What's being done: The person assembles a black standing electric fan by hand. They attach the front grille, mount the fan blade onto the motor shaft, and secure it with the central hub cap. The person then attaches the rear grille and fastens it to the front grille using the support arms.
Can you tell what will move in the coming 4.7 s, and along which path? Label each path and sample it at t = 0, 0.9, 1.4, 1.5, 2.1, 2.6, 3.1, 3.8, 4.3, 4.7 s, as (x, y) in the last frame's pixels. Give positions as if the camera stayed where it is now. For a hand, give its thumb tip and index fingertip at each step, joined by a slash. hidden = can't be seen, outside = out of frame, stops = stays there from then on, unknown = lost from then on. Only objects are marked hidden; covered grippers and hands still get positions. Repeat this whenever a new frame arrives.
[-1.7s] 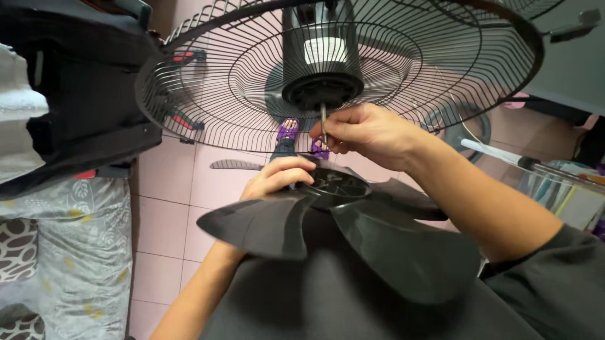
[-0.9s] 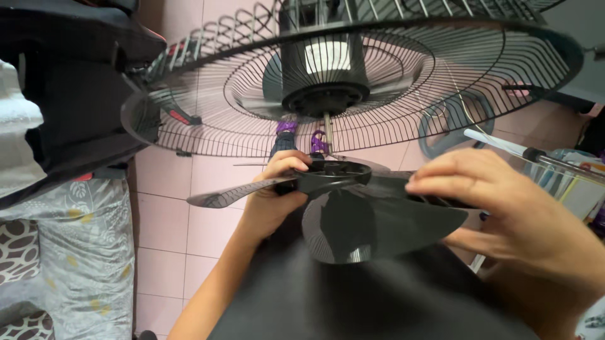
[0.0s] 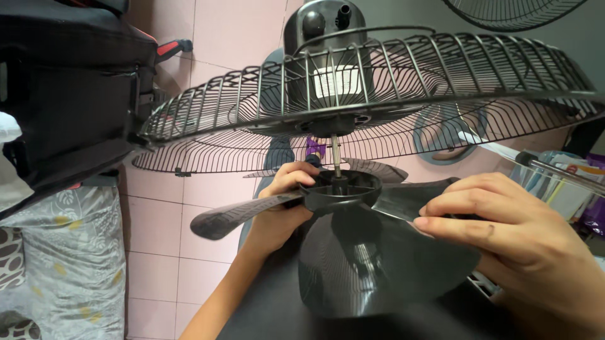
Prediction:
black plastic fan blade: (341, 195) (327, 182) (322, 159) (328, 159) (337, 148) (333, 147) (357, 164) (352, 138) (373, 131) (388, 136)
black hub cap: hidden hidden hidden hidden hidden hidden (345, 202) (350, 168) (373, 156) (386, 158)
left hand: (315, 208)/(312, 183) (313, 193)/(308, 174) (314, 171)/(311, 167) (315, 170)/(316, 165) (284, 166)/(248, 155) (258, 154)/(258, 128) (328, 193)/(332, 190) (306, 158)/(295, 143) (341, 145)/(339, 122) (363, 149)/(357, 121)
right hand: (455, 243)/(420, 219) (348, 222)/(368, 212) (319, 170)/(332, 167) (320, 168)/(337, 164) (315, 161)/(341, 154) (309, 164)/(341, 152) (339, 198)/(353, 202) (345, 169)/(366, 167) (356, 162)/(388, 152) (369, 164)/(387, 156)

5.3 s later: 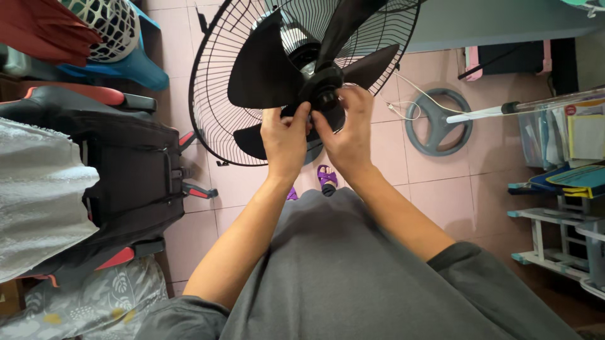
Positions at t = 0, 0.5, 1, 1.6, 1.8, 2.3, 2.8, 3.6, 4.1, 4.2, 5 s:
right hand: (319, 110)/(337, 88) (324, 115)/(327, 98) (320, 101)/(331, 102) (325, 100)/(332, 107) (323, 110)/(335, 91) (320, 115)/(328, 93) (325, 98)/(331, 111) (340, 91)/(327, 131) (319, 116)/(334, 100) (323, 110)/(331, 109) (331, 103)/(331, 110)

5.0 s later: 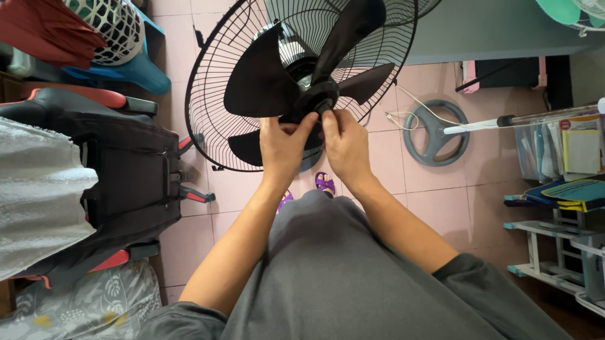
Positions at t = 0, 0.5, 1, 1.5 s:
right hand: (325, 113)/(326, 119) (316, 125)/(325, 103) (317, 121)/(327, 104) (314, 121)/(326, 110)

